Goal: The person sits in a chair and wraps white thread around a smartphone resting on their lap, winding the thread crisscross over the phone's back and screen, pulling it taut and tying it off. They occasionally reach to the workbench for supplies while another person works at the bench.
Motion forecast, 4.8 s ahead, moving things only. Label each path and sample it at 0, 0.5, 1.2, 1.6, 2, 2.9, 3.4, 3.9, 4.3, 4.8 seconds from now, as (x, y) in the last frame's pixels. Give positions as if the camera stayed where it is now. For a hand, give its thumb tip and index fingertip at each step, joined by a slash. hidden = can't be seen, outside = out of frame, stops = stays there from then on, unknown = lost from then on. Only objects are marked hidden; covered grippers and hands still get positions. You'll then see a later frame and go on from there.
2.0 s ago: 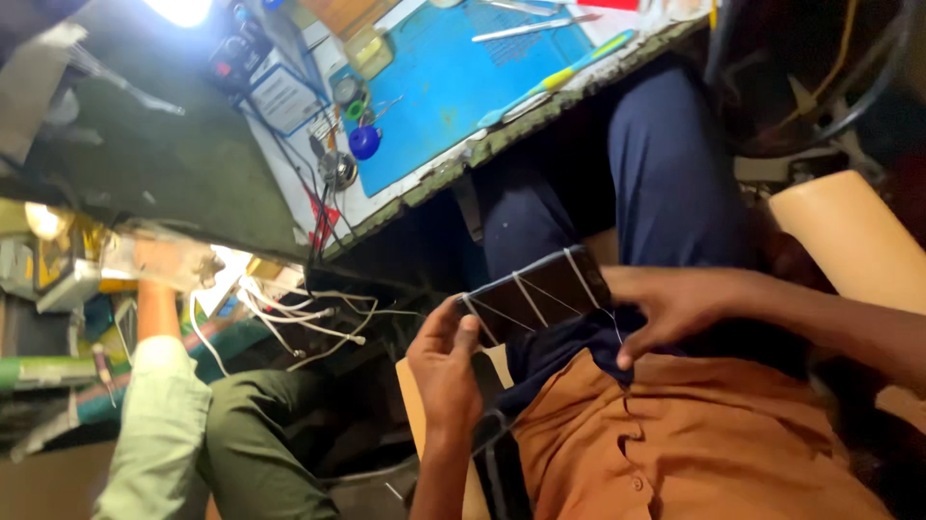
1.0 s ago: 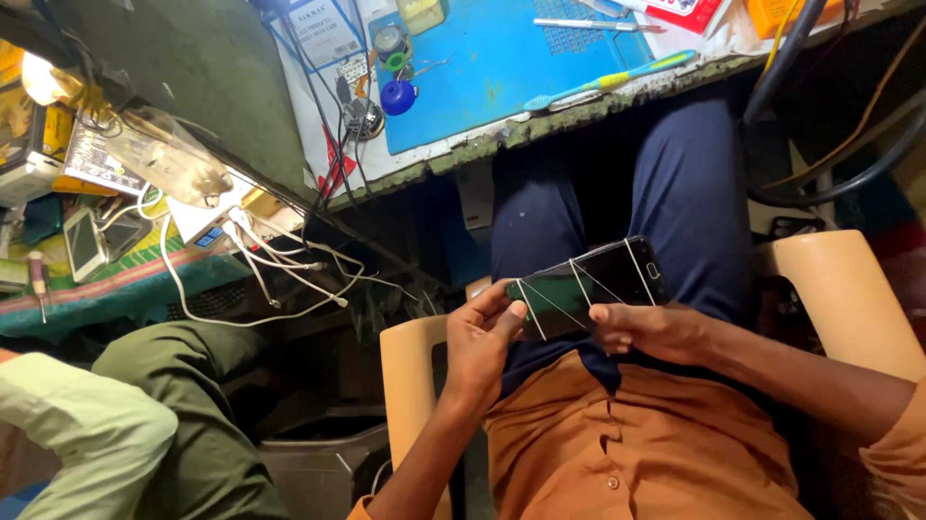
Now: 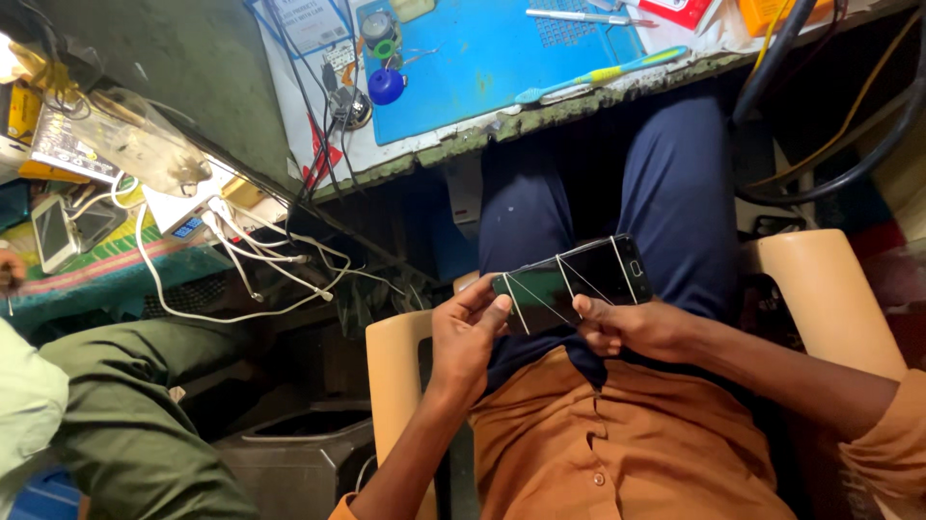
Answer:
black smartphone: (570, 285) (568, 283) (545, 273) (551, 278) (559, 265) (525, 305) (562, 346) (561, 341) stops
white thread: (567, 285) (566, 284) (548, 279) (551, 280) (559, 271) (551, 340) (595, 319) (594, 307) (592, 299) (555, 295)
left hand: (507, 298)/(506, 276) (505, 298)/(506, 276) (487, 289)/(487, 266) (492, 287)/(495, 266) (497, 280)/(500, 260) (487, 297)/(494, 268) (542, 291)/(556, 295) (537, 311)/(549, 282) (534, 307)/(541, 292) (542, 306)/(543, 296)
right hand: (572, 298)/(585, 325) (574, 301)/(589, 319) (607, 269)/(576, 252) (603, 232)/(574, 254) (532, 354)/(520, 359) (622, 370)/(602, 345) (696, 323)/(688, 301) (719, 298)/(708, 277) (708, 297)/(699, 275) (632, 221)/(626, 206)

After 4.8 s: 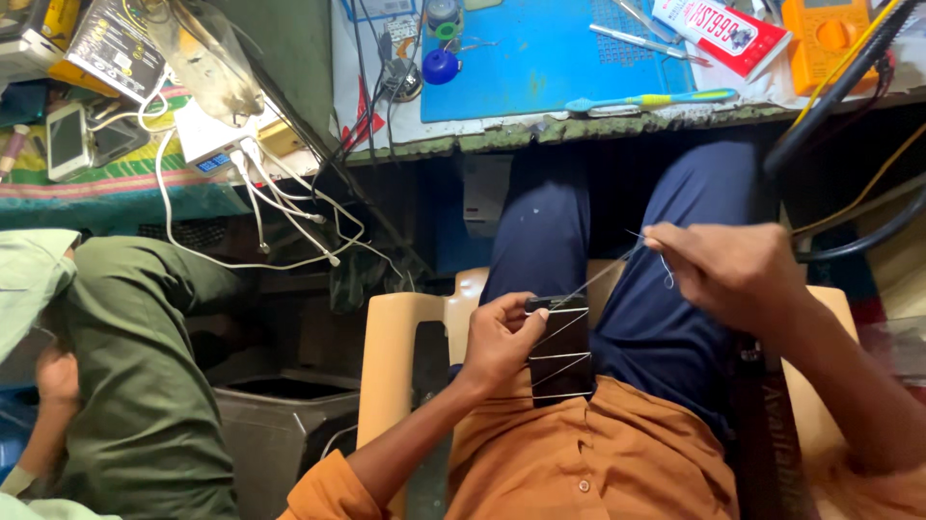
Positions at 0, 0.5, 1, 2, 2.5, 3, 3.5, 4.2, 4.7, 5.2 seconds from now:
black smartphone: (560, 350) (575, 352) (572, 352) (530, 279) (516, 275) (550, 332) (586, 371) (582, 374) (587, 374) (570, 330)
white thread: (567, 303) (566, 310) (566, 307) (535, 283) (521, 279) (552, 335) (586, 350) (582, 344) (580, 344) (561, 342)
left hand: (545, 314)/(546, 305) (562, 325)/(563, 314) (555, 324)/(557, 312) (487, 246)/(492, 237) (476, 244)/(483, 236) (528, 299)/(524, 280) (572, 343)/(576, 326) (565, 347)/(569, 331) (568, 351)/(572, 335) (537, 305)/(538, 292)
right hand: (657, 246)/(654, 230) (565, 192)/(565, 182) (580, 191)/(581, 179) (562, 353)/(548, 345) (552, 362)/(540, 347) (612, 357)/(590, 337) (612, 290)/(601, 267) (606, 287)/(600, 261) (605, 283)/(601, 262) (557, 366)/(551, 351)

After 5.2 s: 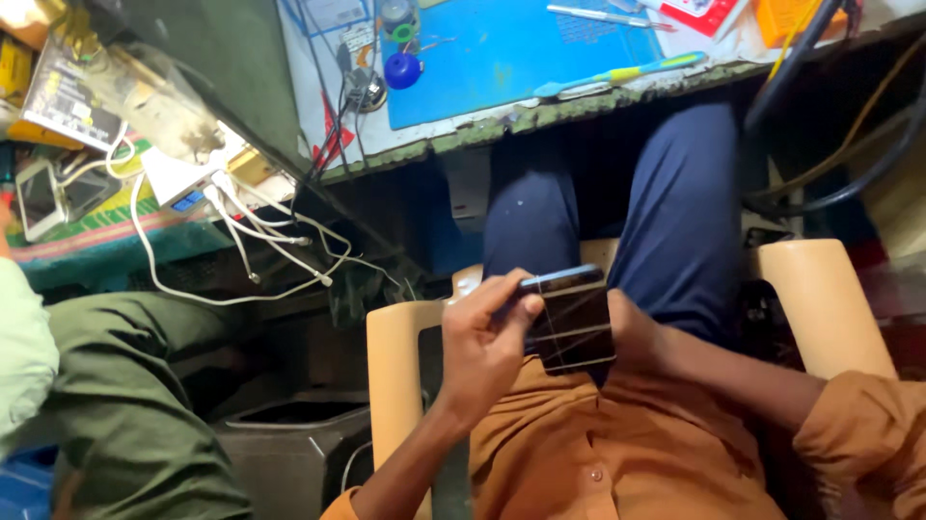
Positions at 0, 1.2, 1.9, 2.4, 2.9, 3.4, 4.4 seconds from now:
black smartphone: (570, 318) (498, 266) (593, 362) (588, 355) (593, 358) (598, 362) (511, 272)
white thread: (564, 329) (503, 279) (583, 341) (582, 333) (582, 338) (582, 341) (508, 277)
left hand: (534, 297)/(533, 283) (457, 245)/(461, 237) (570, 329)/(571, 314) (567, 324)/(565, 310) (574, 328)/(575, 313) (575, 339)/(579, 321) (456, 247)/(460, 237)
right hand: (564, 354)/(556, 339) (572, 352)/(544, 329) (608, 287)/(583, 263) (613, 279)/(590, 250) (610, 281)/(587, 254) (592, 288)/(579, 278) (558, 350)/(542, 339)

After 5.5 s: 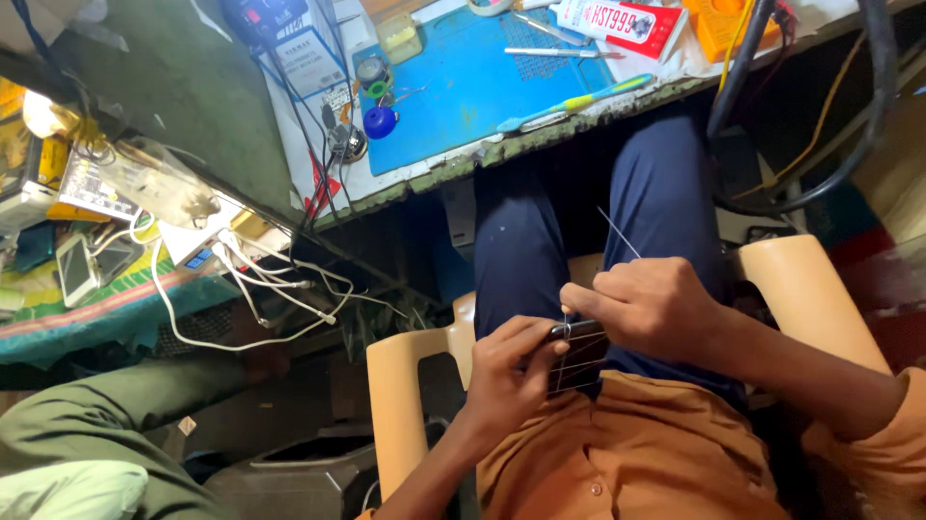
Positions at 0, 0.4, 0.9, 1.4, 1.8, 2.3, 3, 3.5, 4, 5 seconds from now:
black smartphone: (577, 355) (578, 358) (560, 341) (541, 316) (532, 310) (545, 320) (580, 351) (595, 326) (584, 248) (562, 318)
white thread: (569, 344) (568, 347) (557, 349) (535, 320) (527, 314) (540, 330) (565, 337) (583, 327) (574, 324) (559, 320)
left hand: (558, 343)/(562, 329) (557, 343)/(561, 330) (518, 326)/(517, 310) (490, 292)/(496, 288) (484, 290)/(490, 284) (511, 299)/(504, 289) (558, 322)/(560, 309) (576, 308)/(572, 298) (574, 285)/(572, 270) (508, 293)/(511, 286)
right hand: (587, 306)/(570, 294) (609, 289)/(577, 280) (559, 370)/(552, 363) (584, 380)/(574, 375) (581, 387)/(571, 373) (586, 378)/(564, 363) (576, 277)/(560, 267) (570, 275)/(547, 258) unknown

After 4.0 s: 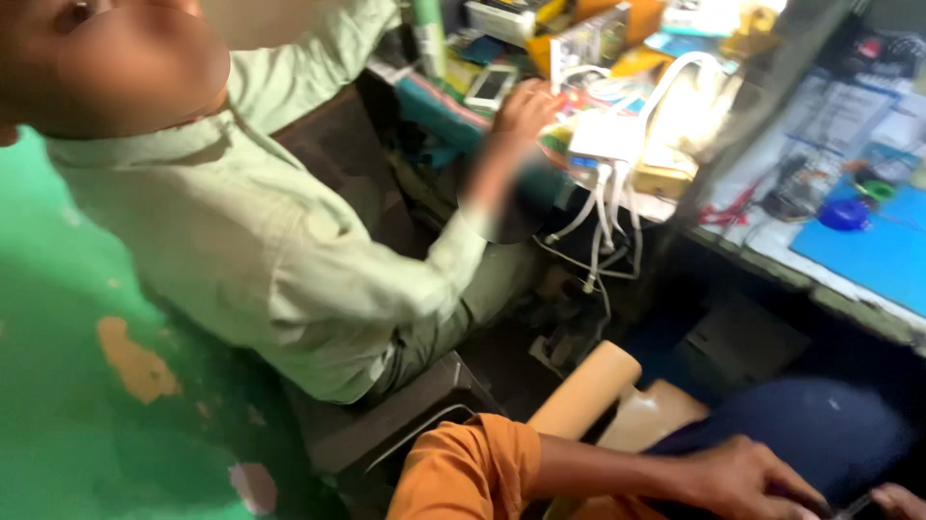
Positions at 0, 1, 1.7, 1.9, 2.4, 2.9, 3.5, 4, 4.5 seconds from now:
black smartphone: (862, 510) outside (751, 511) (751, 503) (757, 476) (748, 454) (761, 462) (761, 460) (768, 463)
white thread: outside (751, 519) (772, 505) (775, 503) (785, 483) (787, 463) (793, 467) stops
left hand: (807, 518)/(813, 504) (734, 444)/(734, 440) (719, 440)/(729, 438) (710, 439)/(717, 417) (718, 414)/(722, 415) (710, 397)/(717, 399) (716, 404)/(724, 410) stops

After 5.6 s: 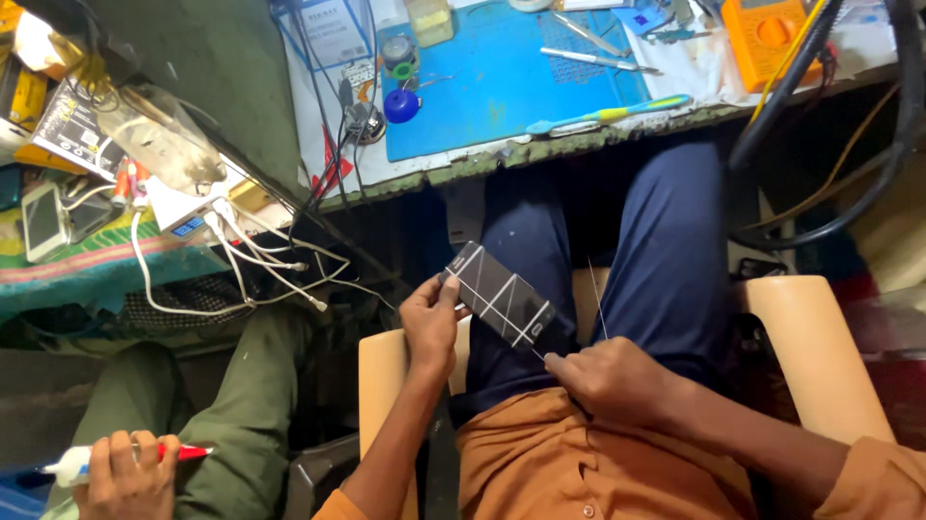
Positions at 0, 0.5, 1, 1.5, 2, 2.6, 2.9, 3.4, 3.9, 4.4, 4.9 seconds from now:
black smartphone: (501, 295) (565, 369) (571, 376) (574, 370) (577, 369) (575, 369) (574, 369) (577, 374) (570, 368) stops
white thread: (501, 299) (558, 369) (562, 371) (565, 363) (570, 361) (566, 361) (566, 362) (566, 356) stops
orange and white lighter: hidden outside outside outside outside outside outside outside outside outside (449, 124)
left hand: (454, 278)/(460, 271) (541, 334)/(544, 322) (556, 346)/(563, 323) (562, 347)/(565, 322) (565, 347)/(570, 319) (555, 346)/(563, 318) (557, 347)/(562, 319) (560, 353)/(561, 330) (548, 346)/(558, 326) stops
right hand: (568, 386)/(551, 364) (585, 362)/(567, 347) (588, 336)/(571, 323) (589, 320)/(579, 312) (594, 321)/(577, 307) (586, 319)/(579, 304) (590, 317)/(577, 302) (588, 310)/(578, 297) (615, 24)/(626, 27) outside (462, 146)/(470, 122)

